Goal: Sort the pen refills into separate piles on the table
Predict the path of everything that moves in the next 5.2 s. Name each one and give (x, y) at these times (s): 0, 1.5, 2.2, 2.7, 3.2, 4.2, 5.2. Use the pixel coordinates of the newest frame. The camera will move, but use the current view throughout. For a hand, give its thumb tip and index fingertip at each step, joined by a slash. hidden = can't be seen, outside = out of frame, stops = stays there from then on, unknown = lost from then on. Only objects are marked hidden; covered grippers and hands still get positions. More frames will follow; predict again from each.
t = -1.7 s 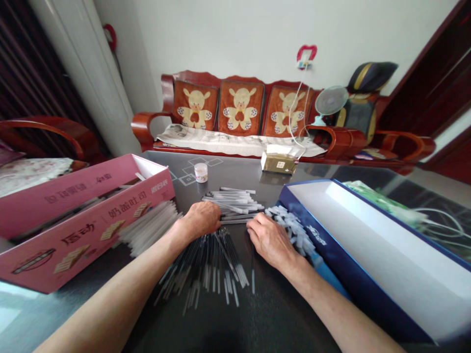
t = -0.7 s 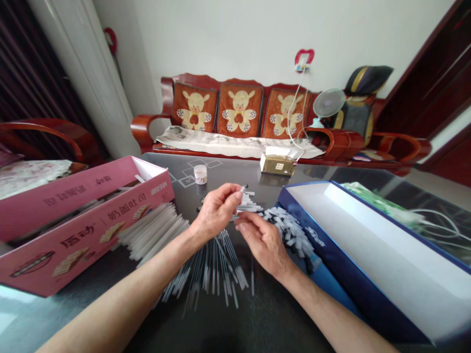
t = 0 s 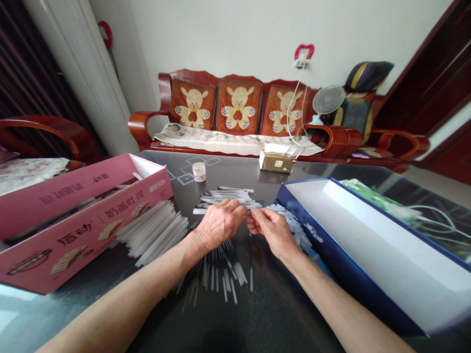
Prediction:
translucent pen barrel: (219, 211) (219, 214) (219, 213) (217, 214) (219, 214) (208, 189) (234, 207)
left hand: (245, 215)/(241, 215) (244, 217)/(238, 219) (244, 217)/(238, 219) (242, 216)/(244, 212) (247, 218)/(241, 218) (225, 192)/(230, 186) (243, 212)/(238, 213)
right hand: (251, 208)/(249, 214) (250, 211)/(247, 216) (248, 216)/(248, 214) (282, 208)/(279, 208) (252, 216)/(248, 215) (246, 242)/(243, 243) (256, 207)/(257, 206)

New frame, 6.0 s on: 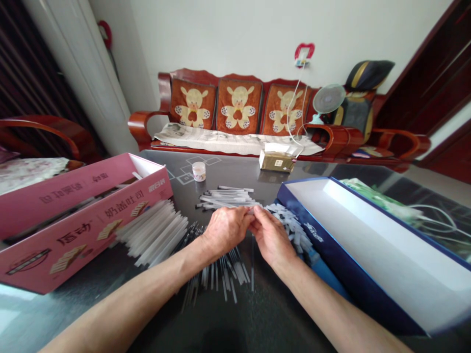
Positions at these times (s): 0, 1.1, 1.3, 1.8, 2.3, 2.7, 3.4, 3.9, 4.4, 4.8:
translucent pen barrel: hidden (239, 215) (239, 215) (239, 215) (231, 216) (224, 200) (223, 212) stops
left hand: (251, 215)/(246, 221) (173, 195)/(172, 196) (169, 197)/(168, 199) (164, 199)/(163, 200) (183, 189)/(181, 194) (226, 185)/(228, 190) (244, 214)/(241, 212) (244, 213)/(239, 217) (245, 213)/(240, 213) (243, 216)/(240, 213)
right hand: (255, 206)/(252, 210) (282, 207)/(280, 205) (292, 213)/(291, 216) (255, 217)/(250, 210) (234, 210)/(235, 208) (230, 223)/(231, 223) (252, 206)/(249, 210) (249, 209)/(247, 208) (250, 210)/(248, 206) (249, 207)/(249, 215)

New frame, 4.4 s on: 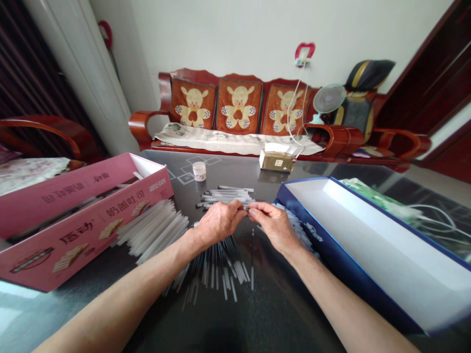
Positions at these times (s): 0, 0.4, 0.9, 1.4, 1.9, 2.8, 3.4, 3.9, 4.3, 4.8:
translucent pen barrel: (221, 215) (221, 215) (221, 215) (220, 214) (220, 214) (217, 211) (221, 212) (208, 207) (198, 200) (210, 189)
left hand: (245, 213)/(241, 212) (243, 215)/(240, 213) (244, 214)/(238, 215) (243, 214)/(238, 215) (241, 215)/(238, 217) (241, 212)/(240, 212) (243, 215)/(241, 216) (241, 211)/(234, 215) (226, 204)/(231, 201) (230, 201)/(238, 200)
right hand: (250, 209)/(248, 206) (249, 207)/(249, 215) (250, 207)/(248, 211) (248, 210)/(247, 211) (248, 210)/(246, 210) (281, 205)/(277, 205) (250, 216)/(247, 214) (259, 215)/(255, 206) (264, 226)/(262, 230) (247, 238)/(249, 246)

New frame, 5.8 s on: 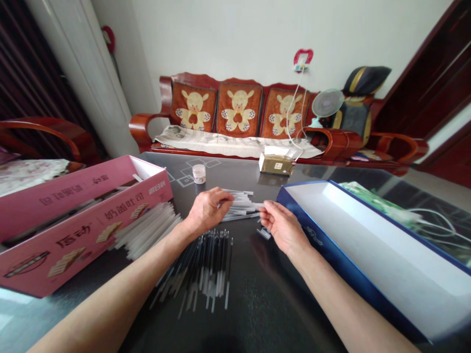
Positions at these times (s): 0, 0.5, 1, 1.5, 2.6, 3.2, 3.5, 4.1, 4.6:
translucent pen barrel: (224, 203) (233, 213) (235, 215) hidden hidden hidden hidden hidden hidden
translucent pen barrel: hidden hidden hidden (238, 217) (238, 217) (238, 217) (238, 217) (241, 198) (221, 214)
left hand: (234, 201)/(234, 200) (247, 218)/(241, 217) (255, 217)/(251, 232) (206, 194)/(212, 190) (214, 204)/(217, 200) (227, 220)/(225, 220) (228, 216)/(226, 218) (236, 190)/(231, 186) (244, 214)/(245, 207)
right hand: (263, 202)/(264, 204) (252, 210)/(250, 212) (263, 203)/(258, 208) (245, 221)/(239, 222) (270, 219)/(267, 221) (250, 230)/(250, 231) (253, 223)/(247, 213) (255, 211)/(248, 202) (258, 204)/(252, 205)

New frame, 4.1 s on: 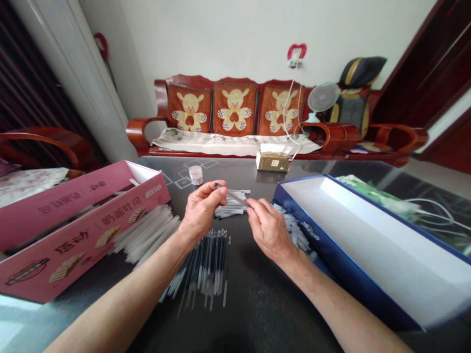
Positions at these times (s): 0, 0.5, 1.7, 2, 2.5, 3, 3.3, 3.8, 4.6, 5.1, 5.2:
translucent pen barrel: (235, 197) (217, 214) (218, 220) (218, 219) stops
left hand: (228, 189)/(225, 186) (239, 213)/(241, 205) (237, 220)/(237, 223) (238, 220)/(235, 221) (238, 221)/(234, 221) (238, 221)/(234, 222) (238, 220)/(233, 222) (240, 219)/(235, 227) (240, 220)/(240, 219) (241, 223)/(245, 220) (240, 222)/(244, 217)
right hand: (249, 210)/(242, 201) (252, 202)/(247, 204) (244, 215)/(243, 216) (244, 211)/(244, 217) (244, 212)/(243, 219) (244, 213)/(243, 220) (244, 211)/(243, 219) (247, 215)/(246, 216) (266, 227)/(260, 228) (248, 220)/(247, 224) (252, 218)/(252, 223)

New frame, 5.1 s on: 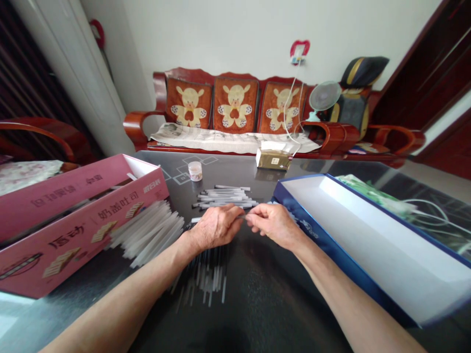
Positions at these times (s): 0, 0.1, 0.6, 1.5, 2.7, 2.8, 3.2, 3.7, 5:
translucent pen barrel: (218, 217) (215, 215) (207, 205) (204, 188) (231, 208) (232, 204) hidden hidden hidden
translucent pen with black tip: hidden hidden hidden hidden hidden hidden (233, 210) (233, 210) (224, 195)
left hand: (241, 220)/(245, 217) (241, 219)/(244, 214) (232, 213)/(235, 209) (217, 182)/(209, 181) (251, 209)/(249, 218) (238, 204)/(238, 205) (175, 202)/(173, 209) (204, 201)/(204, 200) (207, 188)/(207, 195)
right hand: (248, 217)/(248, 221) (253, 215)/(253, 220) (257, 220)/(252, 226) (250, 212)/(253, 206) (274, 188)/(266, 193) (262, 196)/(255, 198) (260, 196)/(257, 194) (289, 219)/(288, 222) (235, 215)/(234, 213)

